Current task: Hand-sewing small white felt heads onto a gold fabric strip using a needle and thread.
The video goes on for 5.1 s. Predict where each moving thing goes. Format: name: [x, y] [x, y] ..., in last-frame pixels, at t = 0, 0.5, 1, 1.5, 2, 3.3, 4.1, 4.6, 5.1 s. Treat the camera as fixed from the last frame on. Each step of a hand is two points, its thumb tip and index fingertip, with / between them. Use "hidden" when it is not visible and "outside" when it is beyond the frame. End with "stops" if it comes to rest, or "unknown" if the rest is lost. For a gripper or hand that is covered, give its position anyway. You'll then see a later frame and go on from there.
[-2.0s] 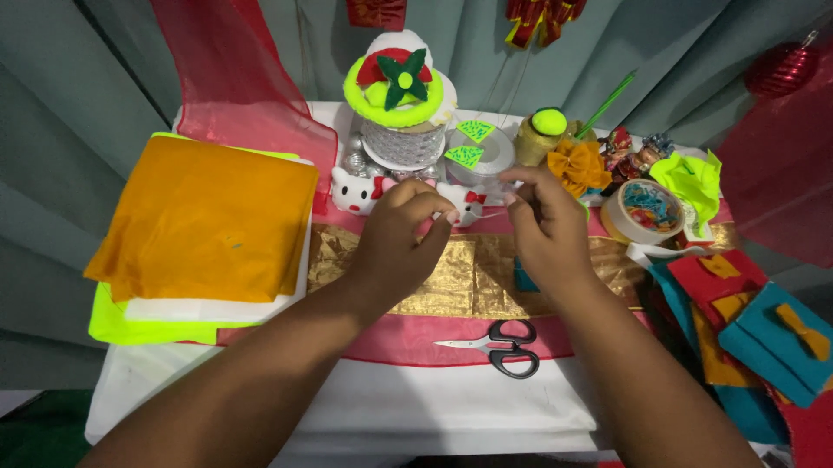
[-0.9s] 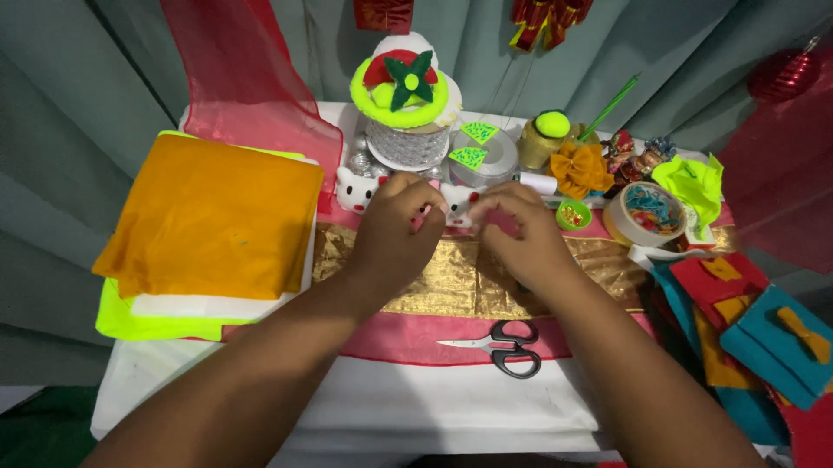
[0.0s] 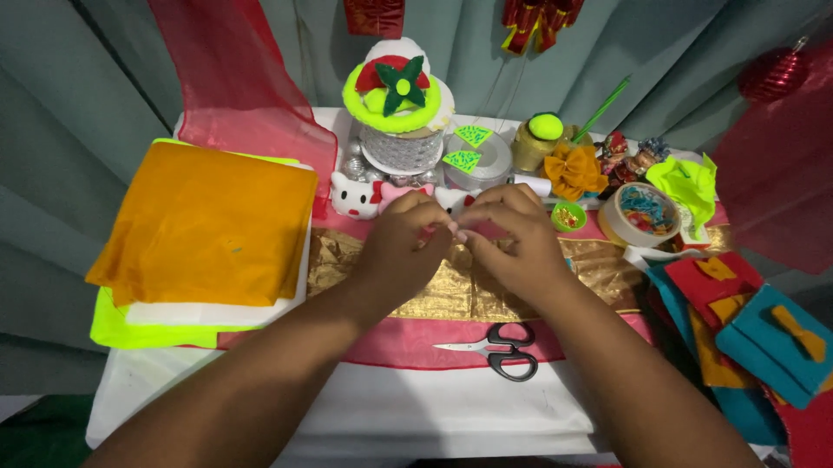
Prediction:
white sewing thread with needle: [457, 230] [469, 218] [455, 221] [449, 229] [455, 222] [458, 221] [456, 222] [454, 226] [455, 218]
left hand: [446, 228]/[452, 234] [459, 227]/[475, 240] [450, 215]/[462, 223] [450, 213]/[456, 221] [450, 215]/[457, 219] [451, 217]/[458, 218] [454, 214]/[458, 214] [455, 215]/[459, 215] [439, 214]/[455, 201]
right hand: [462, 231]/[462, 220] [480, 211]/[476, 206] [458, 227]/[456, 220] [451, 235]/[448, 228] [467, 219]/[463, 218] [467, 218]/[465, 212] [464, 223]/[455, 214] [469, 230]/[458, 221] [479, 225]/[466, 217]

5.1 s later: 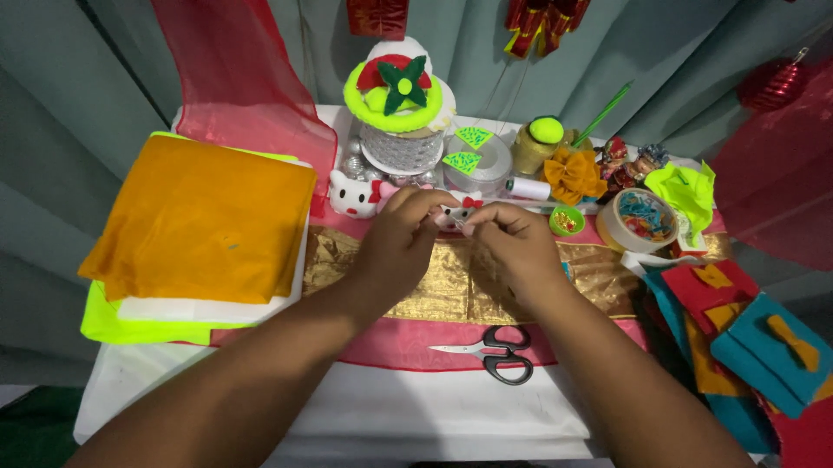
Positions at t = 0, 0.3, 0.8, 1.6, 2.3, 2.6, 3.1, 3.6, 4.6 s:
white sewing thread with needle: [454, 220] [460, 226] [463, 228] [459, 236] [464, 228] [470, 222] [474, 220] [464, 222] [469, 225]
left hand: [438, 216]/[455, 203] [448, 220]/[460, 214] [454, 223]/[462, 219] [450, 233]/[452, 237] [441, 232]/[448, 233] [436, 230]/[443, 232] [436, 232]/[441, 232] [437, 233]/[444, 234] [462, 228]/[474, 221]
right hand: [478, 228]/[466, 219] [479, 228]/[470, 221] [473, 225]/[466, 219] [478, 233]/[464, 226] [498, 226]/[477, 204] [513, 219]/[493, 200] [522, 207]/[505, 194] [495, 216]/[483, 198] [475, 217]/[458, 212]

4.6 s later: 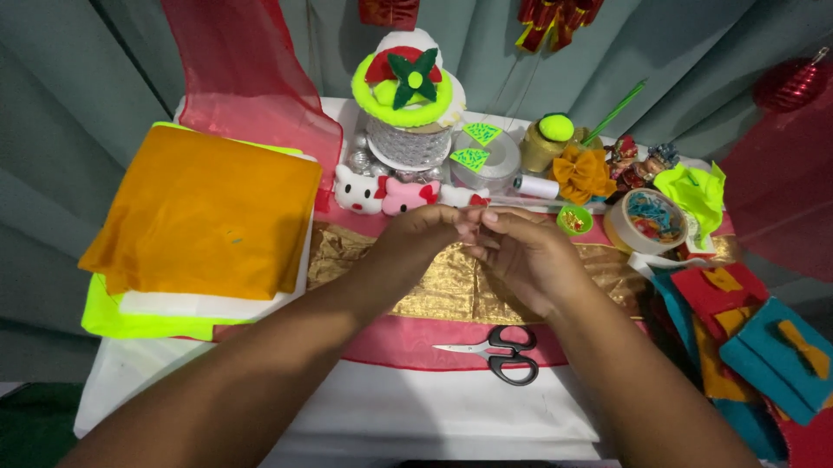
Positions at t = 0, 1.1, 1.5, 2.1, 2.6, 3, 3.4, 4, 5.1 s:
white sewing thread with needle: [478, 224] [467, 225] [475, 221] [459, 229] [455, 221] stops
left hand: [471, 227]/[483, 220] [459, 226]/[468, 225] [459, 227]/[472, 217] [457, 220]/[466, 226] [445, 208]/[455, 221] [460, 222]/[459, 232] [455, 214]/[459, 222] [457, 215]/[460, 221] [457, 210]/[463, 216]
right hand: [485, 215]/[466, 210] [473, 217]/[460, 212] [486, 210]/[475, 204] [463, 231]/[460, 220] stops

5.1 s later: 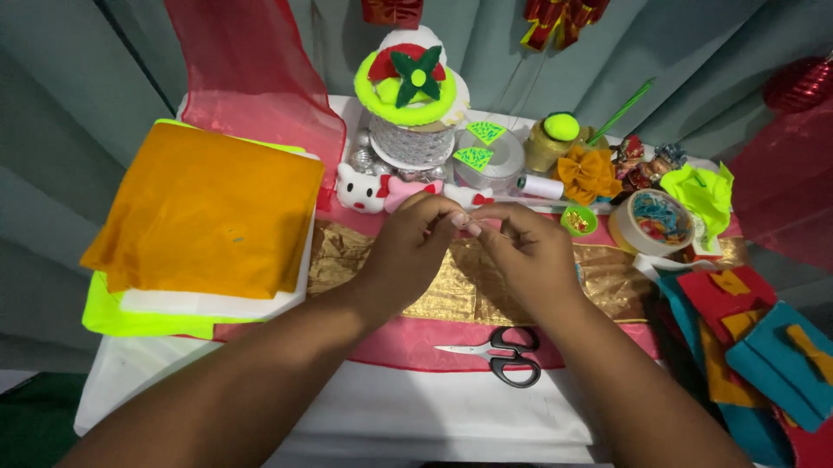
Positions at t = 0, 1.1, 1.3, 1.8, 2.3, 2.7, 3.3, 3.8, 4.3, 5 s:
left hand: [463, 211]/[469, 217] [456, 213]/[465, 221] [462, 215]/[469, 222] [460, 215]/[468, 227] [459, 213]/[468, 222] [460, 210]/[471, 213] [463, 221]/[472, 210] [460, 216]/[466, 213] [467, 224]/[471, 219] [457, 235]/[464, 238]
right hand: [473, 229]/[470, 208] [482, 218]/[480, 209] [479, 219]/[481, 206] [476, 222]/[476, 215] [469, 226]/[461, 209] [484, 219]/[478, 211] [486, 226]/[479, 218] [485, 224]/[478, 219] [485, 221]/[480, 220] [481, 226]/[475, 229]

